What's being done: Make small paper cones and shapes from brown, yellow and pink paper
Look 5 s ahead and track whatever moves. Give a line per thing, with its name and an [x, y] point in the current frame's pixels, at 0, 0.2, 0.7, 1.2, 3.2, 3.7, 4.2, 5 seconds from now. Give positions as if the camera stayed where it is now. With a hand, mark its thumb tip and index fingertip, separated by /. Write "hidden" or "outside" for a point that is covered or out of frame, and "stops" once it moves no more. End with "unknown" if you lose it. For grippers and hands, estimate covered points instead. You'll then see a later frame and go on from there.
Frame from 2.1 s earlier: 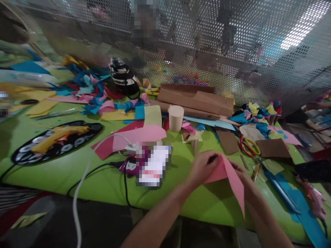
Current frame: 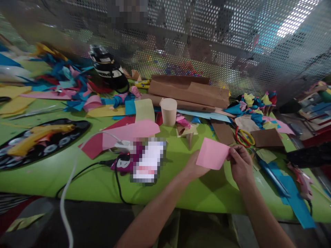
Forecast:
pink paper sheet: [213, 154] [214, 147] [218, 142] [219, 140] [226, 138] [214, 159] [219, 168] [224, 199]
blue utility knife: [274, 179] [274, 179] [274, 179] [274, 179] [274, 179] [274, 179] [270, 171] [248, 186]
left hand: [218, 161]/[218, 153] [217, 155]/[214, 145] [222, 159]/[213, 141] [227, 161]/[217, 144] [218, 152]/[217, 157] [214, 154]/[214, 148] [218, 168]/[212, 149] [208, 192]/[219, 195]
right hand: [231, 149]/[232, 150] [234, 149]/[236, 145] [237, 149]/[239, 149] [237, 149]/[239, 150] [229, 155]/[221, 156] [223, 163]/[226, 169] [267, 172]/[267, 165] [255, 191]/[245, 180]

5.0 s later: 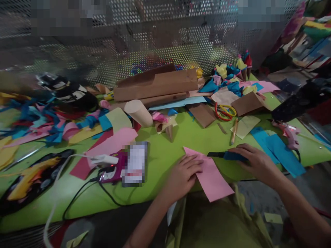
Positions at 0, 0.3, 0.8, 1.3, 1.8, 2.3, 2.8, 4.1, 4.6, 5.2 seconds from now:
pink paper sheet: [209, 176] [196, 156] [195, 151] stops
blue utility knife: [231, 156] [230, 156] [227, 159] [227, 161] [227, 164] [227, 167] [225, 170] [217, 173] stops
left hand: [194, 174]/[205, 173] [196, 165]/[196, 161] [188, 158]/[188, 155] [187, 161]/[202, 152] [201, 167]/[207, 155] [202, 168]/[207, 155] [202, 168]/[207, 155] [196, 163]/[203, 150] [189, 166]/[198, 154] unknown
right hand: [241, 159]/[229, 152] [240, 159]/[226, 151] [238, 159]/[223, 154] [238, 162]/[224, 157] [239, 166]/[225, 160] [238, 170]/[225, 162] [233, 174]/[222, 164] [226, 180]/[218, 167] stops

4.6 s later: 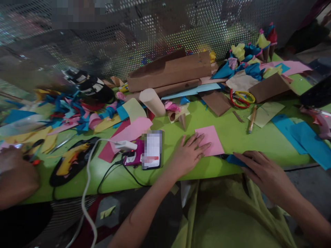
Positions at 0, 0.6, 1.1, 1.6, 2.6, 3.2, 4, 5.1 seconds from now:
pink paper sheet: [210, 141] [210, 141] [210, 141] [209, 141] [210, 142] [208, 146] [208, 150] [217, 103]
pink paper square: hidden hidden hidden hidden hidden [209, 114] [206, 122] [206, 122]
blue utility knife: [234, 161] [232, 160] [228, 164] [222, 165] [245, 132] [250, 129] stops
right hand: [244, 166]/[233, 154] [243, 167]/[232, 155] [239, 167]/[229, 157] [235, 167]/[224, 156] [248, 134]/[242, 123] [217, 152]/[214, 147] [219, 148]/[213, 145] [220, 102]/[226, 108]

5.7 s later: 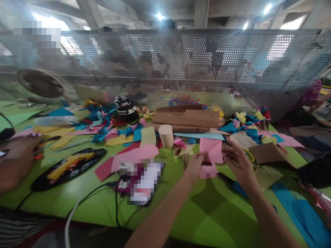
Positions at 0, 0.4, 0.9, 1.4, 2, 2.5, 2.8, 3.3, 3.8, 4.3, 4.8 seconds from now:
pink paper sheet: [211, 150] [212, 158] [219, 158] [220, 157] [220, 158] [219, 158] [219, 158] [218, 158] [219, 157] [215, 155] [220, 155]
left hand: [206, 152]/[208, 155] [211, 153]/[212, 155] [219, 163]/[221, 157] [222, 160]/[225, 161] [220, 159]/[223, 162] [221, 158]/[223, 162] [219, 158]/[221, 163] [218, 157]/[220, 163] [213, 158]/[214, 164] [211, 153]/[211, 164] [212, 154]/[212, 164]
right hand: [225, 158]/[226, 142] [221, 166]/[215, 163] [221, 158]/[223, 162] [222, 156]/[223, 160] [222, 156]/[229, 147] [222, 156]/[225, 159] [222, 155]/[225, 159] [222, 156]/[225, 160] [216, 160]/[215, 158] [227, 153]/[229, 158] [223, 155]/[222, 155]

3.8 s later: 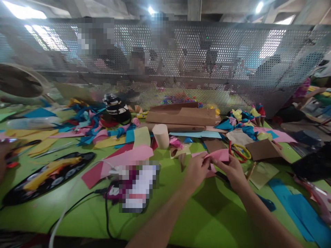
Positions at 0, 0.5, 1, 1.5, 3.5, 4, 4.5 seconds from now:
pink paper sheet: [217, 156] [213, 154] [218, 154] [217, 168] [212, 163] stops
red and yellow scissors: [239, 151] [239, 151] [239, 151] [239, 151] [238, 152] [255, 170] [240, 181]
right hand: [214, 159]/[213, 157] [225, 152]/[227, 157] [221, 154]/[220, 154] [218, 162]/[218, 162] [241, 156]/[240, 147] [256, 184]/[248, 166] [242, 192]/[234, 173]

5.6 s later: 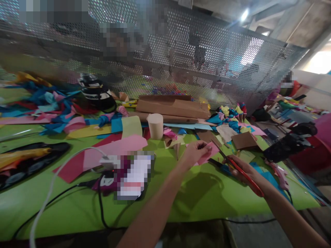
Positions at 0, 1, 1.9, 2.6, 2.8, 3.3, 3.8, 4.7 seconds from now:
pink paper sheet: [209, 152] [209, 151] [208, 150] [204, 143] [209, 142] [209, 143] [208, 146] [209, 146]
red and yellow scissors: [229, 161] [229, 161] [236, 155] [237, 147] stops
left hand: [213, 148]/[210, 150] [212, 148]/[211, 150] [211, 145]/[209, 147] [203, 140]/[201, 137] [206, 142]/[203, 135] [209, 144]/[208, 145] [206, 144]/[205, 141] [208, 144]/[203, 140]
right hand: [230, 170]/[223, 161] [229, 171]/[224, 164] [229, 155]/[229, 150] [207, 143]/[206, 148] [210, 143]/[214, 148] [215, 144]/[216, 148] [214, 146]/[214, 143] [220, 142]/[214, 139]

